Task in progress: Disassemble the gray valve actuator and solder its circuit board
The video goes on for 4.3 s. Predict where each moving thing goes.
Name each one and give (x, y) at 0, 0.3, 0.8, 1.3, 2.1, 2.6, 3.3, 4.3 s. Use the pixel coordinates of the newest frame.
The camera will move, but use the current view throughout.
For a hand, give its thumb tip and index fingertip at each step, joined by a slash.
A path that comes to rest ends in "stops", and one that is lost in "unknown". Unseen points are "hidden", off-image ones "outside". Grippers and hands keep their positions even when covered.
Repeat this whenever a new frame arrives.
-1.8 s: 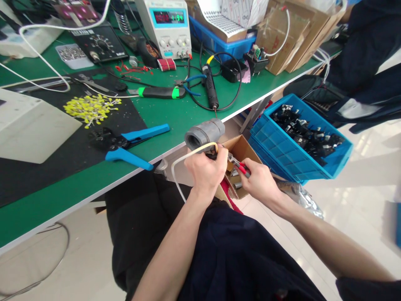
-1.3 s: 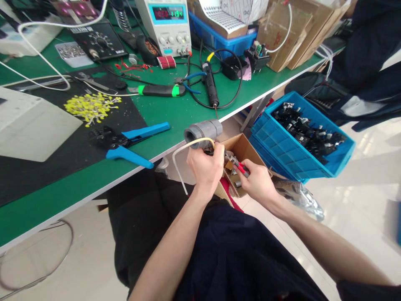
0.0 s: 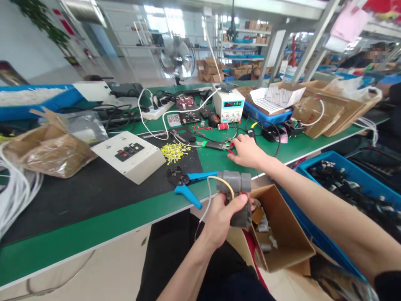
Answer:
gray valve actuator: (237, 192) (227, 186) (240, 163) (250, 154) (249, 140) (250, 143) (251, 145) (304, 165)
black actuator cover: (241, 221) (224, 210) (223, 176) (235, 166) (218, 157) (214, 159) (217, 162) (228, 166)
red-handled cutting pliers: (231, 150) (220, 144) stops
left hand: (245, 195)/(246, 195) (235, 190)/(236, 188) (242, 179)/(239, 166) (245, 167)/(240, 159) (233, 152)/(221, 150) (228, 156)/(214, 151) (225, 156)/(227, 160) (237, 173)/(219, 160)
right hand: (229, 154)/(233, 143) (218, 145)/(222, 139) (232, 159)/(241, 163) (243, 145)/(254, 151) (245, 127)/(253, 136) (249, 128)/(254, 136) (250, 139)/(257, 135) (323, 143)/(300, 147)

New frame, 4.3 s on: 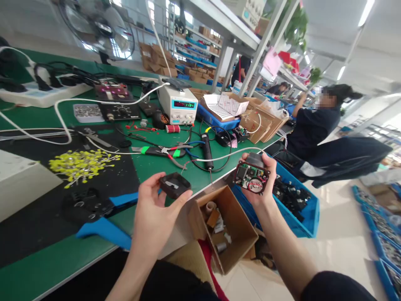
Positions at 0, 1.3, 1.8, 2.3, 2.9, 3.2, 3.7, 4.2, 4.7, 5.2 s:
gray valve actuator: (252, 175) (268, 187) (271, 189) (274, 192) (271, 199) (270, 205) (267, 210) (269, 204) (277, 203) (276, 207)
black actuator cover: (175, 185) (182, 182) stops
left hand: (189, 191)/(164, 175) (195, 188)/(179, 171) (196, 188)/(179, 171) (194, 187)/(177, 173) (249, 210)/(254, 191) (254, 213)/(265, 200) (250, 197)/(256, 196) (236, 195)/(234, 202) (233, 216)/(235, 204) (243, 219)/(239, 226)
right hand: (265, 155)/(248, 158) (275, 169)/(260, 171) unknown

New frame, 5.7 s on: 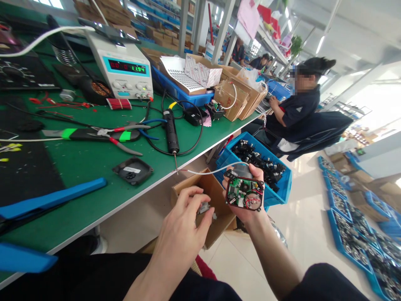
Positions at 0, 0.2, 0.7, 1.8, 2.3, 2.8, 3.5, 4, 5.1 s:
gray valve actuator: (244, 190) (243, 191) (230, 197) (218, 207) (220, 205) (226, 211) (232, 217) (231, 221) (234, 215)
left hand: (209, 207)/(208, 206) (215, 212)/(210, 196) (244, 214)/(218, 187) (224, 221)/(216, 190) (222, 218)/(219, 189) (229, 227)/(228, 195) (234, 233)/(234, 202) (233, 234)/(236, 204) (240, 235)/(236, 199)

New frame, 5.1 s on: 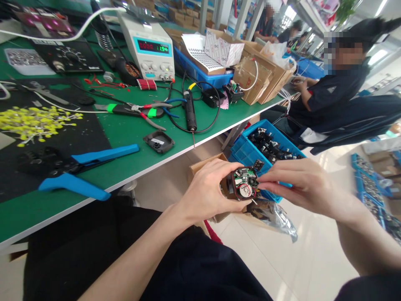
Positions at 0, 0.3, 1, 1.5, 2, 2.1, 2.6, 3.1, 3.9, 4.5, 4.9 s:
gray valve actuator: (243, 184) (243, 182) (248, 188) (248, 189) (249, 192) (250, 192) (253, 191) (256, 193) (260, 185) (258, 185) (256, 187)
left hand: (247, 201)/(247, 170) (247, 203)/(244, 168) (252, 210)/(247, 174) (254, 205)/(247, 182) (255, 201)/(248, 187) (257, 202)/(248, 187) (259, 212)/(252, 180) (262, 219)/(252, 175) (275, 201)/(253, 183) (275, 199)/(253, 184) (264, 208)/(259, 170)
right hand: (267, 192)/(261, 186) (266, 209)/(264, 170) (257, 210)/(258, 174) (256, 207)/(254, 179) (259, 205)/(253, 180) (261, 205)/(253, 179) (265, 216)/(258, 180) (267, 223)/(262, 179) (280, 211)/(259, 176) (279, 208)/(257, 176) (265, 212)/(263, 172)

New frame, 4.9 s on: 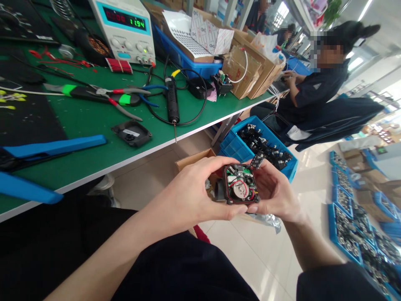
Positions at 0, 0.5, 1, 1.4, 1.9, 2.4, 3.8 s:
gray valve actuator: (239, 185) (246, 171) (244, 173) (246, 177) (248, 177) (247, 179) (234, 175)
left hand: (246, 207)/(242, 166) (228, 174)/(226, 165) (229, 176)/(231, 172) (231, 181)/(230, 176) (230, 187)/(232, 183) (232, 191)/(233, 189) (218, 188)/(215, 187)
right hand: (247, 211)/(247, 168) (241, 186)/(259, 161) (241, 190)/(259, 165) (242, 195)/(263, 168) (245, 198)/(266, 168) (247, 201)/(266, 170) (233, 194)/(247, 171)

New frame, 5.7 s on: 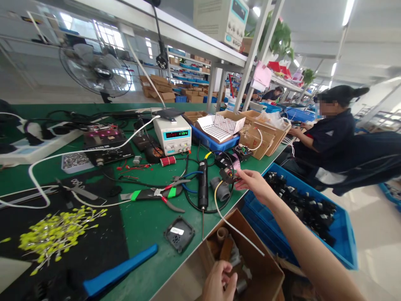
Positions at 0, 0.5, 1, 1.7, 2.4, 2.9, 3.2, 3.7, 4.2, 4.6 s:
pink paper slip: (236, 166) (236, 165) (240, 169) (247, 163) (241, 171) (242, 162) (238, 148) (235, 156) (236, 152) (241, 151)
right hand: (235, 170)/(234, 178) (239, 165)/(241, 168) (243, 160)/(246, 165) (235, 175)/(238, 173) (253, 164)/(256, 164) (253, 156)/(256, 156) (253, 145)/(254, 144) (239, 152)/(240, 151) (241, 147)/(240, 144) (248, 141)/(251, 141)

